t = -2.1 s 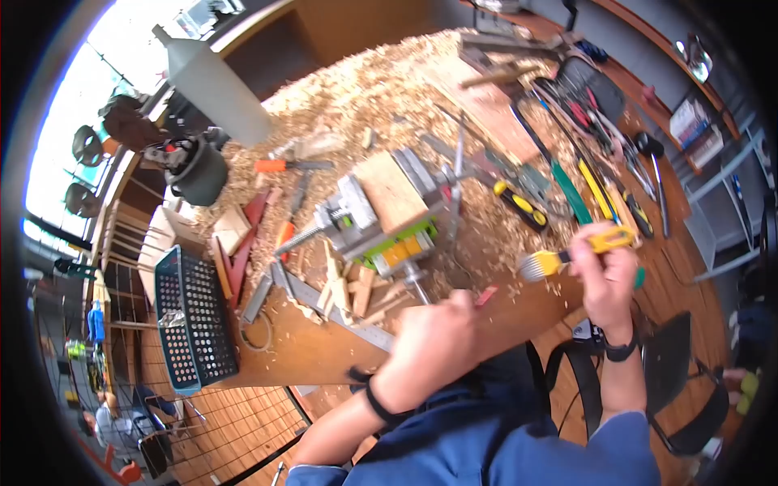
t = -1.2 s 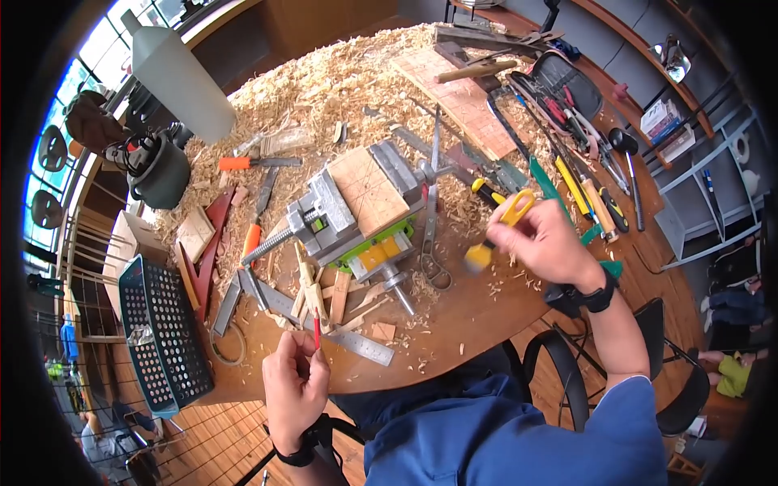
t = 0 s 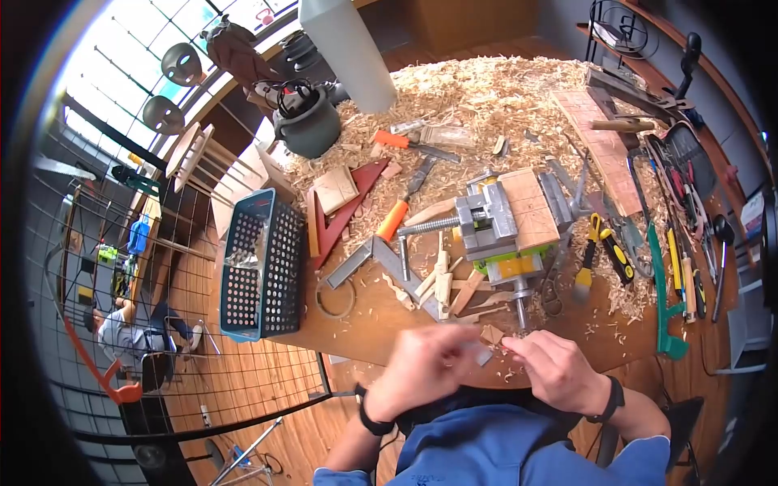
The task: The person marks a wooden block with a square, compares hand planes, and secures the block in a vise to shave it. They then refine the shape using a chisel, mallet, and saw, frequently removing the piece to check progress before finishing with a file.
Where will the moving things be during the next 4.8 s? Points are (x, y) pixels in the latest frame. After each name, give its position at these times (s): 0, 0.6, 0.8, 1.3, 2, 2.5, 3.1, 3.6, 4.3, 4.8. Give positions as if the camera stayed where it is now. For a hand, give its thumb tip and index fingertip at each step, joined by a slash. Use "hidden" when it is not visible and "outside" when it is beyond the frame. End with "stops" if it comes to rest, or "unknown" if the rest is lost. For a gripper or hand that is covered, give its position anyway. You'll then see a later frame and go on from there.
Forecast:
red pencil: (515, 354) (589, 322) (608, 302) (558, 379) hidden hidden (646, 328) stops
metal try square: (401, 270) (361, 265) (290, 258) (458, 288) (670, 220) (632, 232) (638, 222) (640, 224) stops
left hand: (467, 347)/(474, 333) (294, 254)/(297, 225) (213, 264)/(208, 225) (397, 294)/(400, 242) (394, 269)/(407, 248) (387, 227)/(400, 201) (396, 262)/(384, 186) (399, 260)/(397, 231) (377, 244)/(385, 216) (400, 227)/(402, 213)
right hand: (526, 362)/(508, 339) (568, 305)/(574, 305) (582, 281)/(590, 282) (531, 373)/(548, 319) (643, 315)/(663, 283) (621, 308)/(626, 278) (624, 307)/(633, 273) (623, 312)/(634, 278) stops

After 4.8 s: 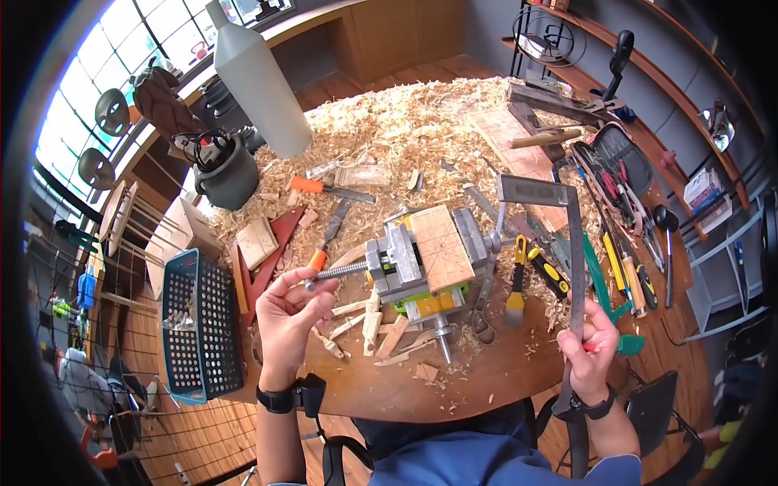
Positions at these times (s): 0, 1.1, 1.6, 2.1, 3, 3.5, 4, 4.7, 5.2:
red pencil: (590, 347) (595, 356) (595, 348) (592, 350) (591, 350) (554, 355) (507, 359) (496, 352) hidden
metal try square: (575, 237) (589, 240) (587, 232) (586, 231) (567, 213) (389, 349) (388, 360) (390, 329) (420, 317)
marked wooden block: (441, 248) (453, 247) (368, 338) (378, 344) (407, 343) (428, 343) (421, 351) (423, 349) (428, 373)
left hand: (313, 284)/(315, 268) (444, 283)/(433, 183) (312, 352)/(384, 263) (324, 372)/(392, 266) (392, 349)/(404, 332) (441, 371)/(426, 327) (415, 355)/(423, 338) (401, 405)/(424, 324) (432, 445)/(423, 334)
right hand: (561, 335)/(571, 297) (571, 338)/(580, 297) (568, 331)/(578, 293) (567, 331)/(578, 292) (545, 346)/(570, 287) (484, 357)/(444, 328) (474, 370)/(479, 307) (482, 338)/(452, 311) (496, 330)/(481, 298)

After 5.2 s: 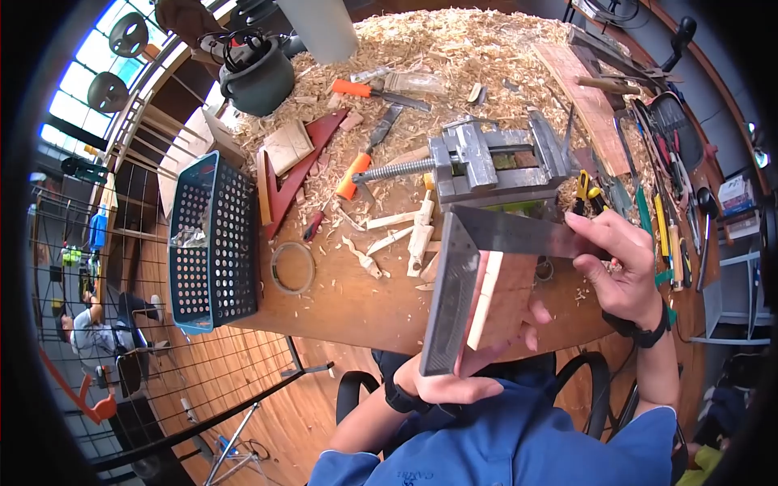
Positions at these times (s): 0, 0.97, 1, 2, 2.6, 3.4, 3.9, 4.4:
metal try square: (492, 231) (481, 249) (482, 249) (486, 235) (481, 217) (493, 221) (266, 183) (315, 209)
marked wooden block: (501, 299) (507, 299) (508, 299) (503, 292) (501, 279) (510, 280) (551, 265) (532, 276)
left hand: (498, 392)/(501, 248) (436, 265)/(504, 227) (438, 267)/(504, 227) (499, 300)/(497, 213) (497, 288)/(501, 215) (501, 278)/(504, 217) (233, 274)/(252, 261) (301, 248)/(290, 236)
right hand: (573, 259)/(569, 216) (603, 255)/(583, 219) (604, 255)/(583, 218) (523, 326)/(521, 328) (521, 315)/(511, 321) (526, 313)/(517, 321) (581, 298)/(565, 301) (557, 303)/(546, 309)

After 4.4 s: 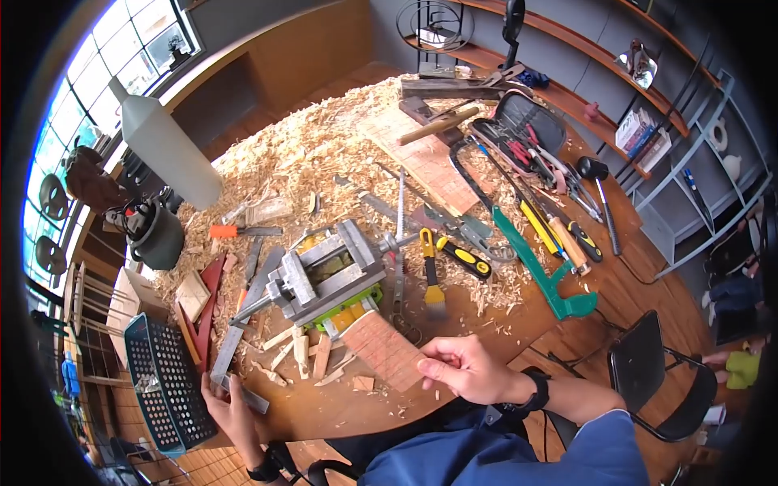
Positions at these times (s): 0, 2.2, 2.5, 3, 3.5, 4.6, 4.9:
metal try square: (231, 340) (250, 335) stops
marked wooden block: (385, 350) hidden hidden (206, 359) (220, 382) (279, 397) (454, 387)
long dark wooden hand plane: (456, 89) hidden (457, 95) (459, 72) outside (587, 209) (493, 239)

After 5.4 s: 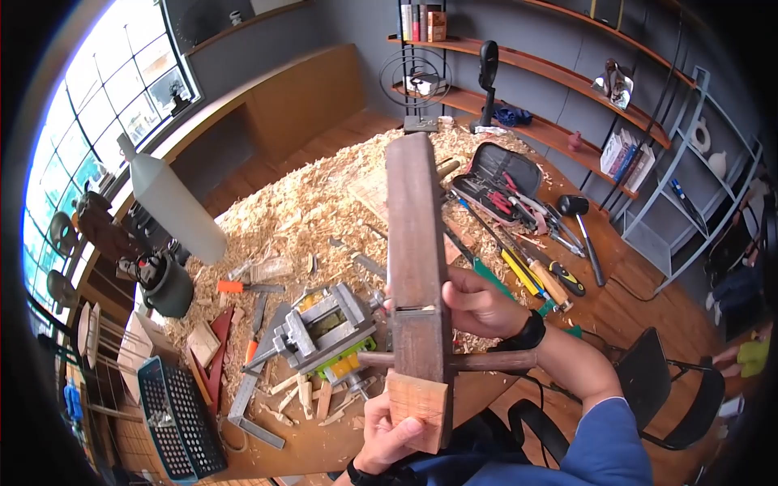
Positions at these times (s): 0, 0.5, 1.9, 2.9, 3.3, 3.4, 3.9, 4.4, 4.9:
marked wooden block: (417, 411) (213, 457) (238, 465) (184, 264) (221, 262) (218, 267) (201, 267) (221, 275) (210, 291)
long dark wooden hand plane: (419, 286) (191, 315) (204, 357) (217, 230) (242, 241) (240, 242) (233, 243) (244, 242) (225, 248)
short reddish wooden hand plane: (447, 169) (413, 180) (460, 260) (528, 253) (538, 271) (536, 269) (519, 285) (501, 293) (496, 291)
left hand: (413, 426)/(423, 405) (246, 454)/(246, 437) (229, 464)/(224, 438) (175, 255)/(201, 252) (216, 253)/(231, 257) (213, 257)/(227, 259) (200, 257)/(211, 261) (223, 269)/(225, 270) (204, 301)/(201, 297)
right hand: (448, 289)/(399, 274) (429, 186)/(423, 172) (526, 322)/(480, 257) (567, 306)/(534, 256) (581, 317)/(547, 276) (582, 318)/(546, 278) (560, 328)/(537, 287) (543, 334)/(523, 297) (540, 332)/(521, 295)

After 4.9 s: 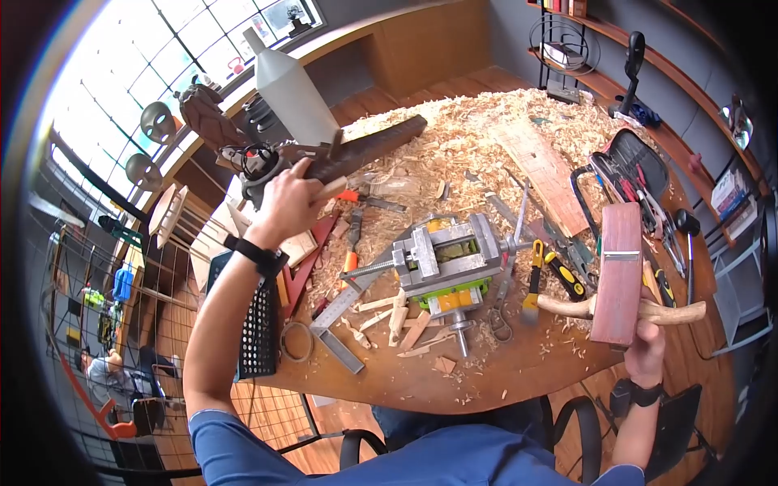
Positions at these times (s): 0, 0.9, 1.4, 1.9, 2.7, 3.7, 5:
marked wooden block: (328, 190) (315, 213) (431, 248) (411, 227) (393, 274) (477, 310) (445, 243)
grey and green vise: (447, 262) (447, 262) (455, 265) (440, 253) (399, 238) stops
long dark wooden hand plane: (353, 153) (367, 176) stops
short reddish wooden hand plane: (619, 273) (614, 277) (598, 281) (597, 279) (558, 266) (534, 258) (534, 258)
left hand: (318, 198)/(315, 194) (319, 229)/(320, 208) (436, 285)/(423, 225) (414, 267)/(405, 217) (375, 273)/(433, 242) (449, 317)/(439, 262) (446, 289)/(419, 204)
right hand: (645, 329)/(635, 287) (639, 327)/(630, 288) (620, 332)/(606, 289) (620, 331)/(608, 287) (593, 271)/(569, 268) (495, 300)/(479, 281) (453, 291)/(452, 220)

